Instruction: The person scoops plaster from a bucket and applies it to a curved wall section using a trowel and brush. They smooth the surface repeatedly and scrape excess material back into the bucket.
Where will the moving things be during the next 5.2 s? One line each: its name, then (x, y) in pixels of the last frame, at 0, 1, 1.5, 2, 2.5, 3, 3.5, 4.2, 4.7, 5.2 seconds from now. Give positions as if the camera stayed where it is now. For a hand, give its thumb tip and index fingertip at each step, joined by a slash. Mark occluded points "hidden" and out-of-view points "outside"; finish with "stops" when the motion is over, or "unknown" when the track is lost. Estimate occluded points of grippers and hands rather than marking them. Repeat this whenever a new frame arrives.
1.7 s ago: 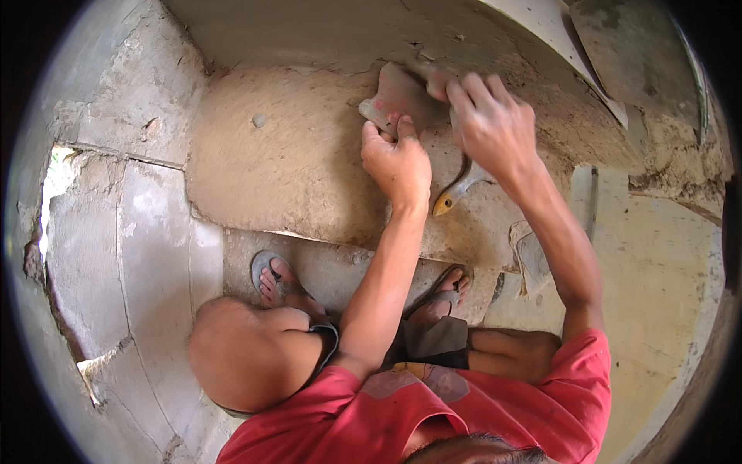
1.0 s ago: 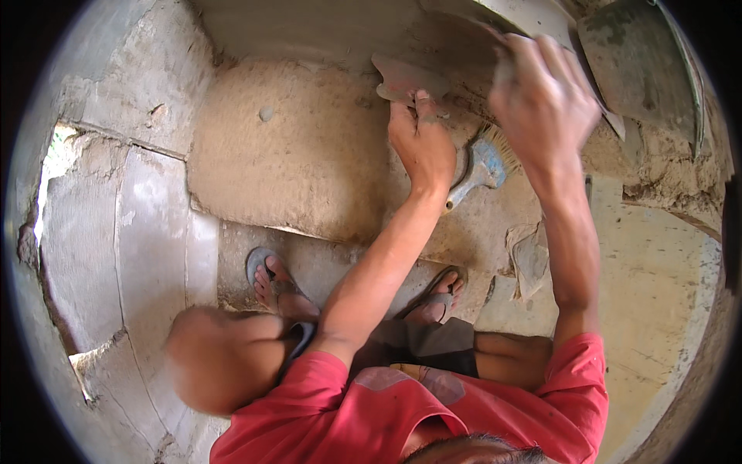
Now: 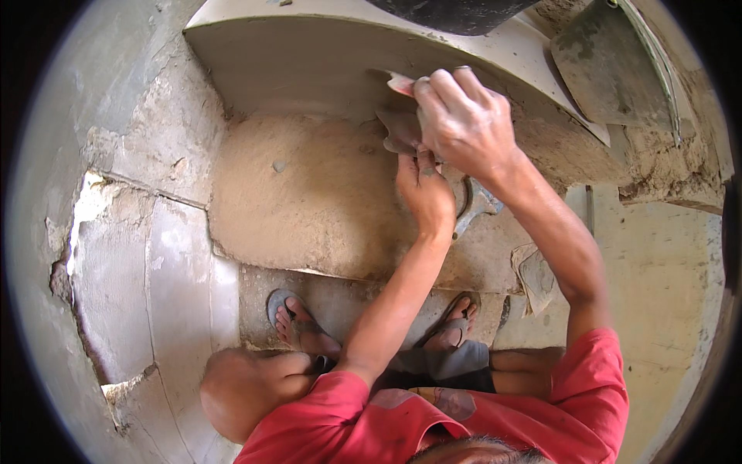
red plaster-coated scraper: (401, 130) (433, 188) (413, 150) (373, 142) (383, 139) (429, 184) (420, 151) (408, 145) (407, 149) (439, 165)
red plaster-coated scraper: (397, 82) (485, 175) (468, 149) (490, 80) (475, 68) (480, 171) (491, 201) (565, 92) (576, 124) (555, 204)
left hand: (422, 144)/(423, 130) (398, 177)/(415, 165) (389, 159)/(404, 153) (351, 160)/(367, 151) (362, 158)/(373, 150) (406, 164)/(418, 162) (392, 156)/(408, 148) (381, 154)/(396, 152) (384, 155)/(397, 154) (412, 155)/(424, 151)
right hand: (434, 107)/(426, 95) (505, 167)/(489, 167) (504, 175)/(495, 163) (506, 99)/(501, 85) (490, 80)/(492, 70) (511, 163)/(495, 159) (525, 225)/(517, 208) (578, 111)/(583, 101) (583, 154)/(585, 146) (579, 213)/(579, 200)

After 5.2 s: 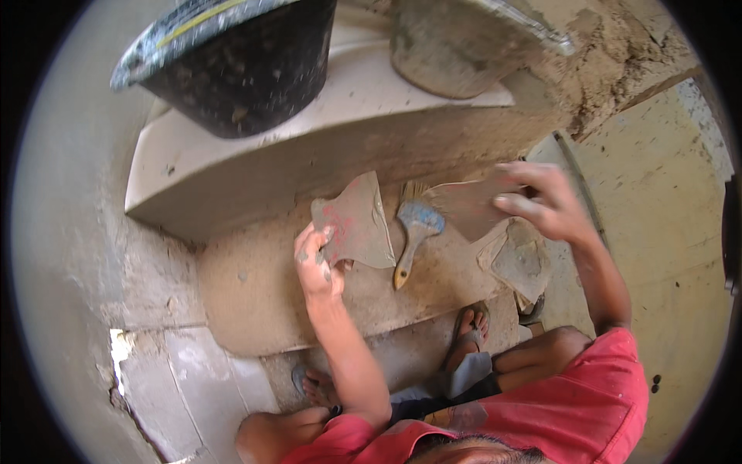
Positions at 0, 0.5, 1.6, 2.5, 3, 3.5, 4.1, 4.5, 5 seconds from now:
red plaster-coated scraper: (355, 223) (410, 234) stops
red plaster-coated scraper: (473, 204) (606, 11) (541, 184) (491, 232) (508, 220) (493, 240) (478, 222) (517, 192) (699, 240)
gray plaster-coated bucket: (464, 44) (464, 44) (530, 207) (519, 231) (513, 221) (513, 238) (505, 227) (508, 200) (571, 166)
left hand: (324, 230)/(334, 220) (401, 204)/(362, 194) (510, 206)/(508, 192) (478, 248)/(483, 219) (472, 247)/(474, 211) (464, 273)/(475, 227) (456, 266)/(463, 226) (468, 227)/(468, 196) (562, 188)/(541, 157)
right hand: (502, 199)/(500, 183) (633, 14)/(629, 4) (544, 208)/(548, 201) (501, 218)/(501, 219) (522, 211)/(517, 213) (500, 227)/(503, 234) (490, 210)/(489, 208) (536, 194)/(526, 189) (712, 241)/(710, 213)

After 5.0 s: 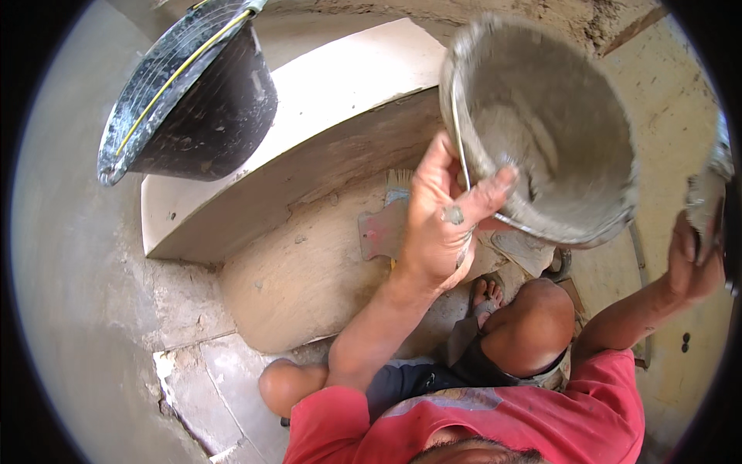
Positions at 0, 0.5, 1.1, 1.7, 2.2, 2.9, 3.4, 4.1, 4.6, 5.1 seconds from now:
red plaster-coated scraper: (383, 232) (383, 232) (386, 229) (368, 221) (377, 216) (343, 218) (347, 217) (346, 219) (339, 232) (316, 224)
red plaster-coated scraper: (707, 203) (605, 157) (492, 177) (415, 180) (421, 175) (322, 195) (303, 173) (357, 135) (406, 174) (356, 200)
gray plaster-coated bucket: (539, 133) (440, 35) (354, 38) stops
left hand: (510, 171)/(486, 138) outside (399, 239)/(362, 236) (397, 229)/(388, 213) (408, 232)/(391, 227) (363, 219)/(352, 219) (371, 219)/(362, 219) (355, 229)/(349, 212) (346, 239)/(340, 212) (345, 229)/(329, 221)
right hand: (723, 206)/(718, 171) (633, 160)/(621, 147) (520, 173)/(506, 168) (453, 181)/(419, 165) (448, 173)/(445, 162) (361, 183)/(342, 182) (336, 155)/(316, 156) (371, 142)/(372, 125) (417, 176)/(416, 173) (403, 194)/(372, 192)

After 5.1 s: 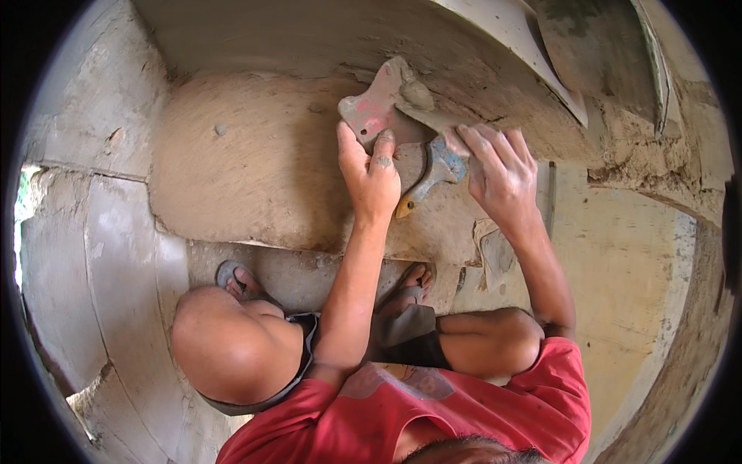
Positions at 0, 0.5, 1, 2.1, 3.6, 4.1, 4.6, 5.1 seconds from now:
red plaster-coated scraper: (383, 107) (365, 121) (373, 119) (372, 117) (357, 114) (344, 122) (336, 121) (337, 110)
red plaster-coated scraper: (435, 119) (472, 48) (416, 77) (387, 93) (421, 141) (383, 64) (371, 78) (417, 61)
left hand: (387, 135)/(375, 115) (367, 146)/(348, 129) (376, 139)/(357, 128) (393, 134)/(369, 127) (350, 136)/(349, 119) (342, 143)/(337, 140) (337, 140)/(326, 134) (340, 134)/(325, 120)
right hand: (482, 153)/(468, 129) (516, 83)/(514, 71) (453, 90)/(453, 78) (416, 115)/(410, 104) (453, 153)/(450, 145) (420, 75)/(418, 63) (396, 94)/(396, 87) (439, 84)/(440, 81)

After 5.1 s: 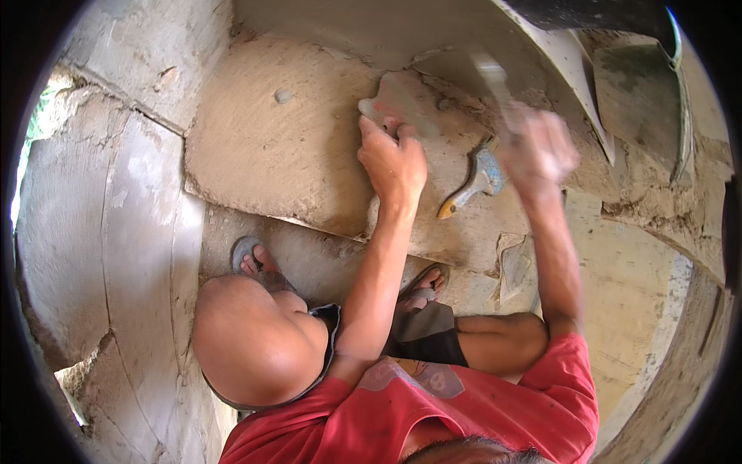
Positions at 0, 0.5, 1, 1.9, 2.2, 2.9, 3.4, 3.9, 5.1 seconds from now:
red plaster-coated scraper: (398, 104) (405, 107) (447, 152) (424, 119) (418, 113) (444, 145) (425, 120) (393, 122) (428, 156)
red plaster-coated scraper: (493, 79) (559, 55) (493, 157) (571, 94) (489, 81) (481, 174) (470, 171) (459, 86) (479, 159)
left hand: (397, 128)/(383, 112) (403, 127)/(394, 110) (431, 147)/(441, 127) (413, 134)/(414, 120) (408, 130)/(408, 110) (427, 156)/(441, 131) (408, 138)/(413, 111) (379, 130)/(382, 117) (409, 152)/(409, 122)
right hand: (507, 104)/(510, 102) (536, 55)/(547, 60) (509, 151)/(491, 138) (574, 115)/(580, 116) (503, 106)/(511, 104) (494, 165)/(495, 172) (492, 180)/(503, 186) (480, 104)/(489, 98) (492, 154)/(482, 147)

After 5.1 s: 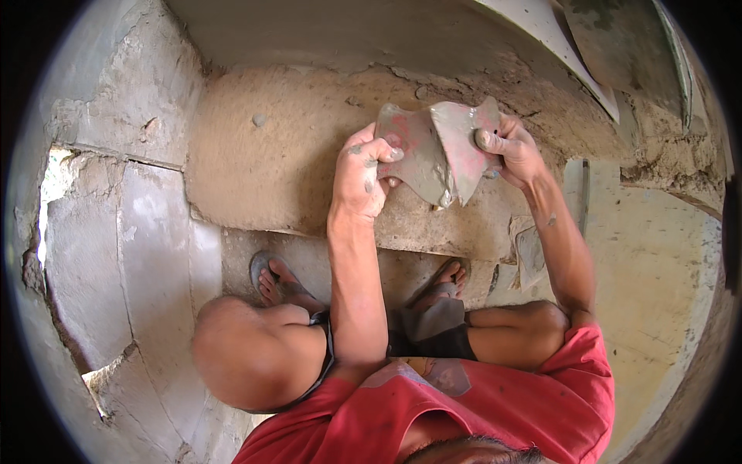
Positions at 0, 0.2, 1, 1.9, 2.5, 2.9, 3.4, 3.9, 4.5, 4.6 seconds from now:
red plaster-coated scraper: (410, 148) (384, 107) (361, 129) (359, 126) (409, 152) (381, 118) (406, 137) (353, 128) (336, 123) (337, 123)
red plaster-coated scraper: (466, 142) (492, 128) (403, 66) (400, 87) (459, 130) (492, 133) (433, 97) (413, 52) (355, 62) (358, 58)
left hand: (386, 149)/(387, 118) (360, 127)/(352, 101) (351, 140)/(352, 134) (350, 140)/(350, 133) (379, 153)/(384, 128) (360, 138)/(359, 116) (385, 143)/(389, 128) (343, 141)/(344, 135) (336, 138)/(333, 138) (336, 136)/(334, 138)
right hand: (476, 134)/(469, 129) (493, 142)/(501, 132) (427, 73)/(437, 65) (436, 79)/(434, 72) (470, 123)/(453, 121) (494, 153)/(510, 133) (455, 118)/(462, 107) (434, 68)/(441, 59) (373, 65)/(382, 56) (371, 62)/(380, 53)

